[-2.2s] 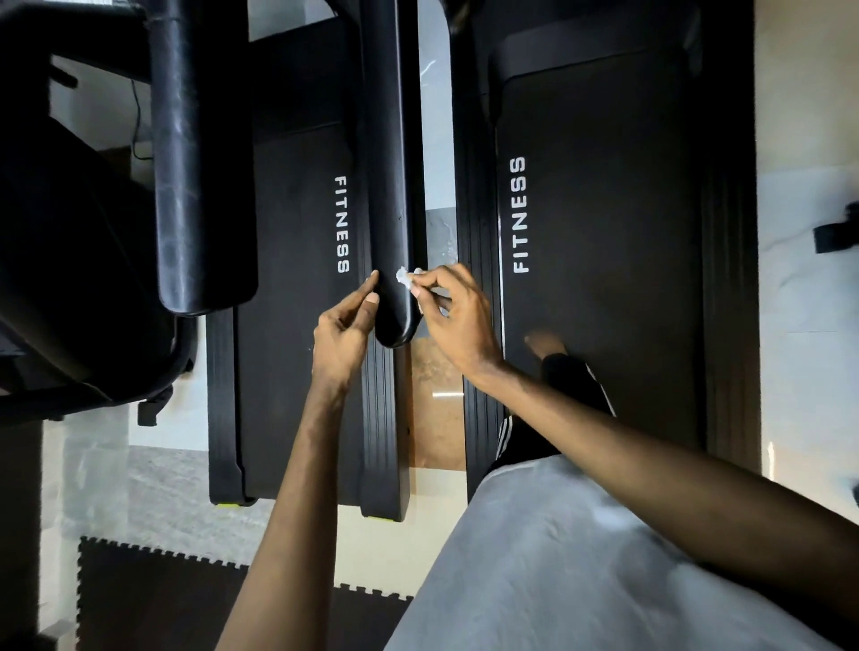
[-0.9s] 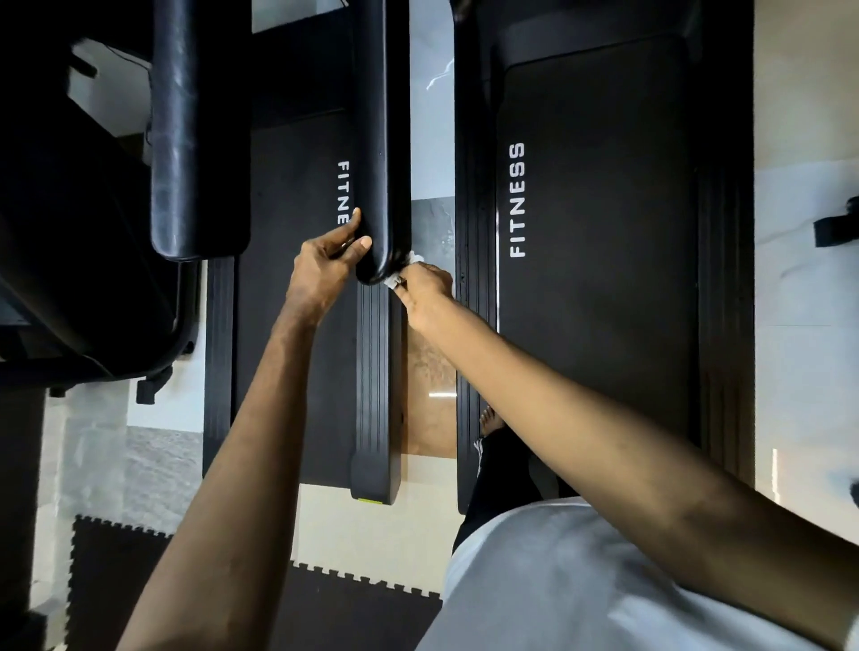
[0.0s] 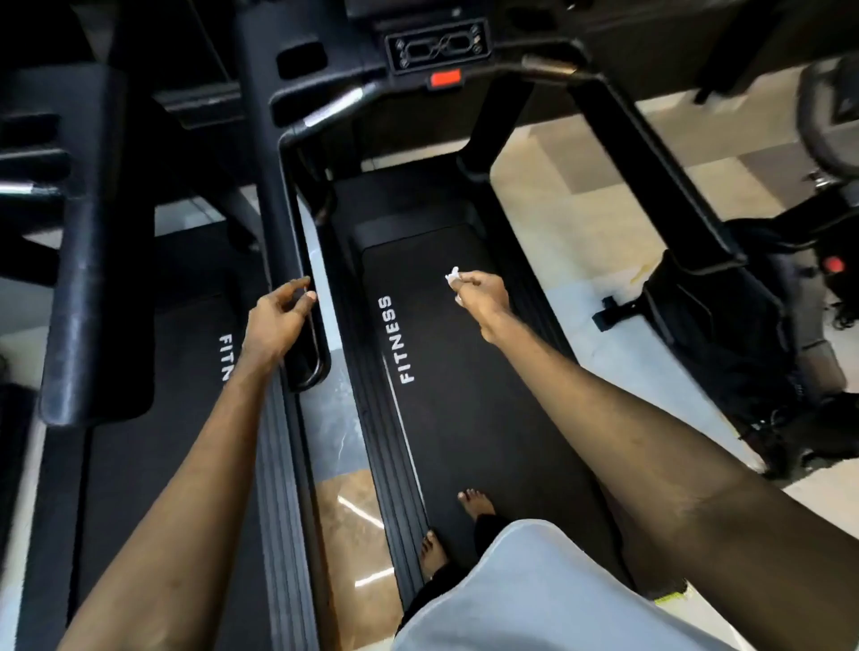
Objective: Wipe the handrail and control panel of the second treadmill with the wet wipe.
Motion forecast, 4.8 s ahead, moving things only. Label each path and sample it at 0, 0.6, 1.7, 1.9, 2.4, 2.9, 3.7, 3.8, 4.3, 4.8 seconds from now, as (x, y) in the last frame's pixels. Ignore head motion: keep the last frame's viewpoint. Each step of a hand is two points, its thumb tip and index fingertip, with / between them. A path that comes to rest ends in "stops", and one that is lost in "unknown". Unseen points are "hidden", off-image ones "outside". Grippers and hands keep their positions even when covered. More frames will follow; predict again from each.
crumpled white wet wipe: (454, 276) (721, 134) (760, 197) (736, 209) (716, 196) (708, 185) (724, 231) (715, 236) (690, 236) (731, 239)
left hand: (314, 295)/(311, 281) (497, 135)/(499, 108) (677, 100)/(687, 89) (682, 122)/(689, 116) (684, 158)/(688, 160) (686, 161)/(696, 167) (686, 178)/(706, 183) (686, 178)/(705, 183) stops
right hand: (451, 280)/(449, 283) (712, 134)/(717, 134) (753, 204)/(751, 204) (741, 219)/(735, 218) (725, 201)/(720, 201) (721, 191)/(714, 196) (721, 231)/(717, 234) (709, 238)/(707, 237) (688, 239)/(688, 239) (734, 240)/(734, 251)

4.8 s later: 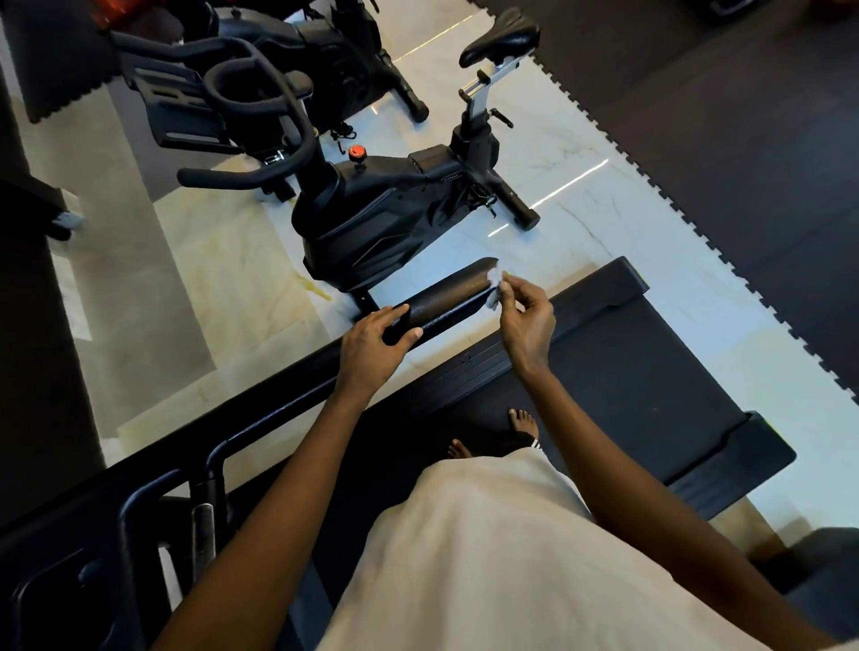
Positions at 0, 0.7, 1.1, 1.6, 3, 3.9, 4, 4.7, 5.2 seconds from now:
crumpled white wet wipe: (494, 286) (474, 263) (473, 281) (486, 258) (442, 287) (414, 296) (421, 300) (403, 298) (389, 305)
left hand: (418, 330)/(404, 306) (436, 312)/(414, 302) (433, 316)/(413, 300) (436, 313)/(412, 305) (422, 314)/(372, 335) (398, 328)/(357, 347) (392, 330)/(358, 347) (405, 324)/(356, 347) (406, 320)/(352, 343)
right hand: (505, 287)/(505, 282) (495, 257)/(481, 264) (493, 274)/(491, 277) (494, 253)/(487, 259) (449, 278)/(445, 279) (427, 285)/(421, 293) (434, 288)/(426, 295) (418, 289)/(412, 293) (402, 298)/(397, 303)

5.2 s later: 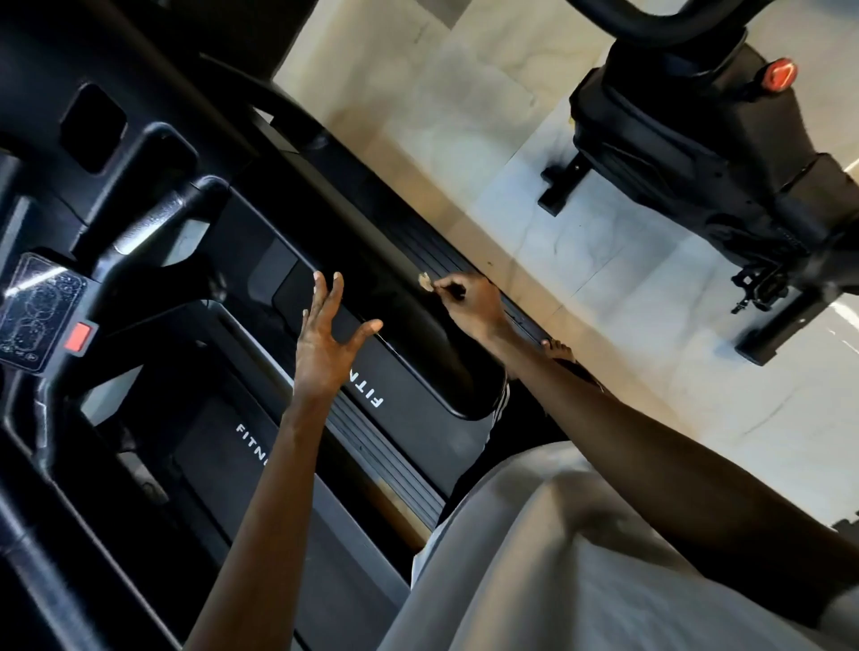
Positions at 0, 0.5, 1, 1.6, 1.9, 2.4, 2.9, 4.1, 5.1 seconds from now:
crumpled white wet wipe: (425, 281) (408, 275) (368, 308) (401, 260) (420, 287) (365, 296) (355, 315) (371, 250) (365, 229)
left hand: (379, 323)/(338, 273) (362, 320)/(333, 275) (336, 288)/(295, 246) (337, 288)/(298, 242) (337, 288)/(298, 242) (302, 260)/(258, 220) (279, 244)/(254, 200) (280, 229)/(241, 204) (279, 224)/(241, 196)
right hand: (438, 293)/(433, 288) (424, 293)/(418, 287) (390, 307)/(376, 303) (405, 264)/(401, 258) (424, 291)/(420, 284) (379, 288)/(374, 283) (360, 302)/(356, 298) (381, 248)/(379, 243) (371, 228)/(369, 224)

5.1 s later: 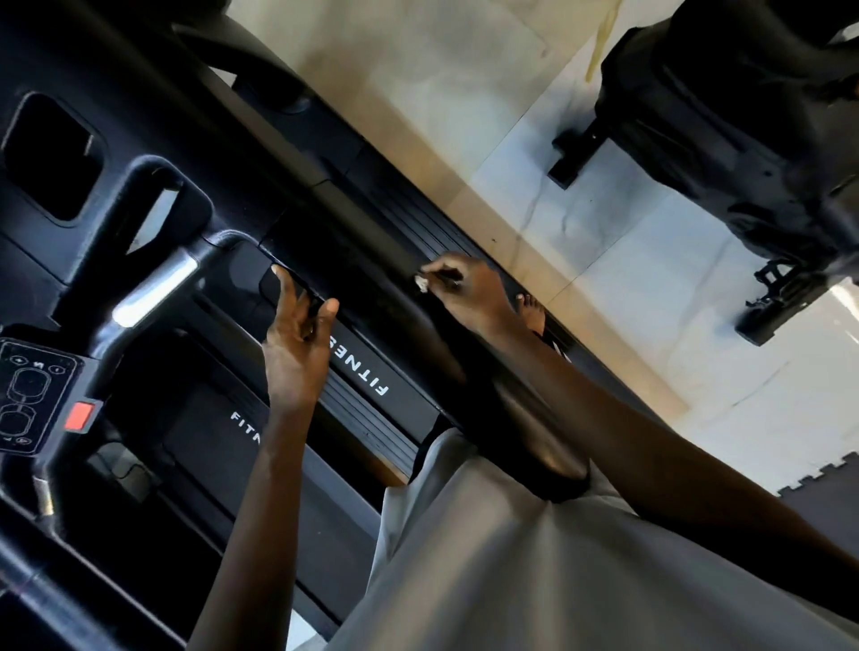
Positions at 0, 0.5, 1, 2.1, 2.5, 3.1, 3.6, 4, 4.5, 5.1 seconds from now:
crumpled white wet wipe: (421, 283) (387, 268) (367, 295) (318, 269) (356, 238) (337, 229) (321, 232) (293, 234) (339, 314) (441, 419)
left hand: (332, 300)/(277, 262) (332, 301)/(274, 265) (297, 279)/(240, 243) (254, 254)/(246, 219) (244, 246)/(204, 190) (244, 241)/(201, 193) (244, 240)/(203, 194) (243, 238)/(238, 199) (277, 269)/(304, 235) (319, 303)/(342, 274)
right hand: (430, 284)/(426, 278) (393, 263)/(389, 261) (368, 291)/(359, 283) (328, 265)/(320, 255) (359, 237)/(352, 231) (345, 218)/(335, 215) (322, 230)/(311, 224) (303, 229)/(294, 216) (340, 330)/(338, 308) (442, 432)/(458, 419)

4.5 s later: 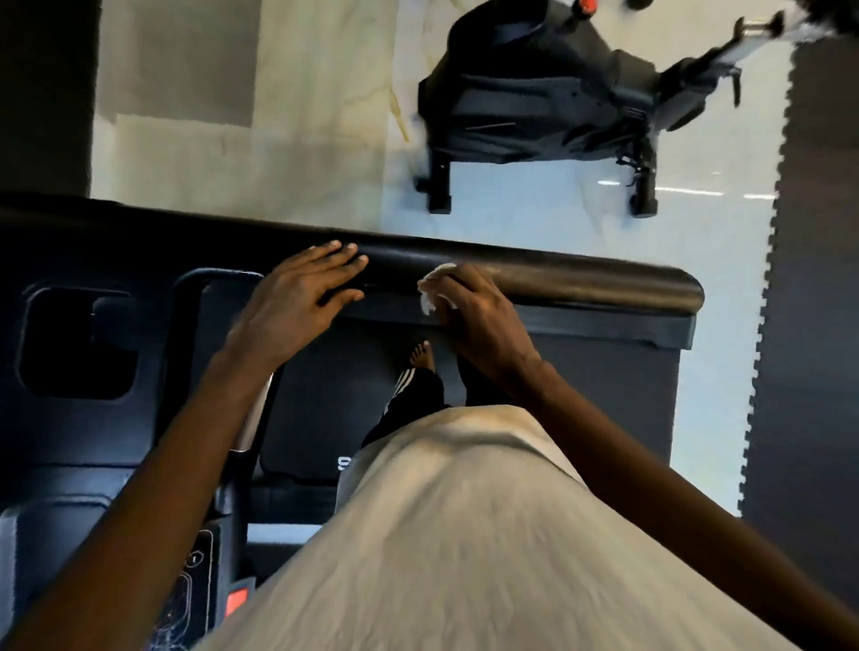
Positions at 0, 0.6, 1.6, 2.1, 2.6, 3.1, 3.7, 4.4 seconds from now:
crumpled white wet wipe: (431, 287) (571, 306) (621, 319) (640, 322) (615, 314) (626, 321) (556, 312) (568, 314)
left hand: (356, 290)/(355, 255) (408, 294)/(410, 257) (502, 311)/(518, 279) (502, 312)/(517, 281) (502, 312)/(516, 281) (501, 310)/(515, 279) (488, 308)/(514, 275) (465, 306)/(488, 272)
right hand: (441, 301)/(427, 282) (582, 312)/(583, 294) (621, 321)/(619, 320) (634, 325)/(641, 324) (616, 312)/(612, 318) (641, 322)/(627, 324) (557, 314)/(557, 319) (568, 311)/(569, 319)

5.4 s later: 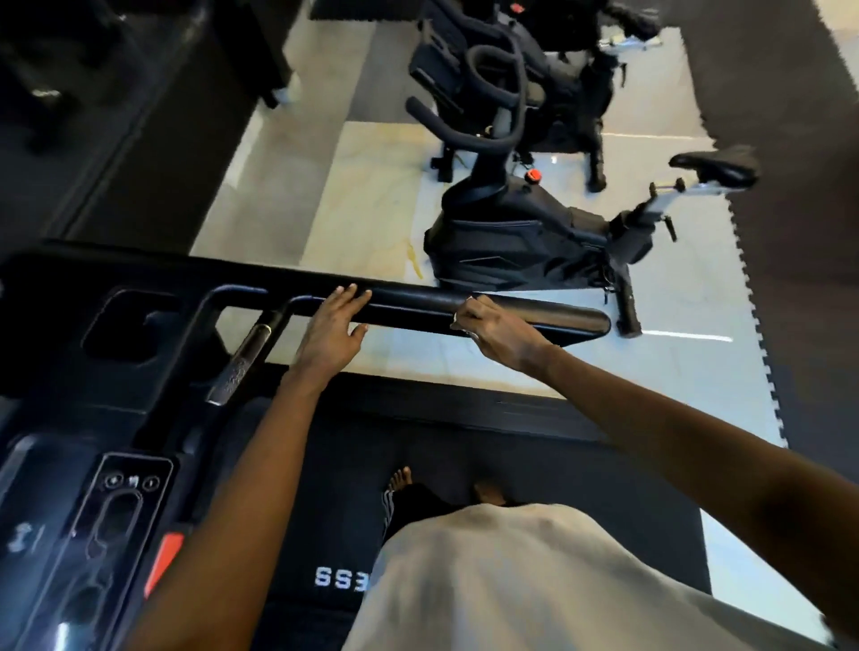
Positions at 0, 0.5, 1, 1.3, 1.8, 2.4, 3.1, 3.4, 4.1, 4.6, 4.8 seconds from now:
crumpled white wet wipe: (459, 321) (437, 315) (402, 325) (413, 328) (368, 304) (327, 299) (310, 301) (285, 290) (281, 278) (242, 293) (244, 292)
left hand: (364, 325)/(364, 290) (319, 344)/(304, 308) (267, 356)/(248, 328) (267, 357)/(250, 329) (261, 363)/(243, 342) (259, 362)/(238, 337) (259, 364)/(232, 341) (252, 374)/(225, 356) (255, 354)/(232, 342) stops
right hand: (472, 325)/(459, 316) (455, 337)/(444, 329) (429, 346)/(399, 328) (435, 343)/(405, 328) (405, 330)/(363, 316) (339, 303)/(313, 297) (313, 301)/(302, 300) (297, 279)/(280, 280) (285, 275)/(280, 274) (246, 294)/(234, 295) (249, 294)/(237, 295)

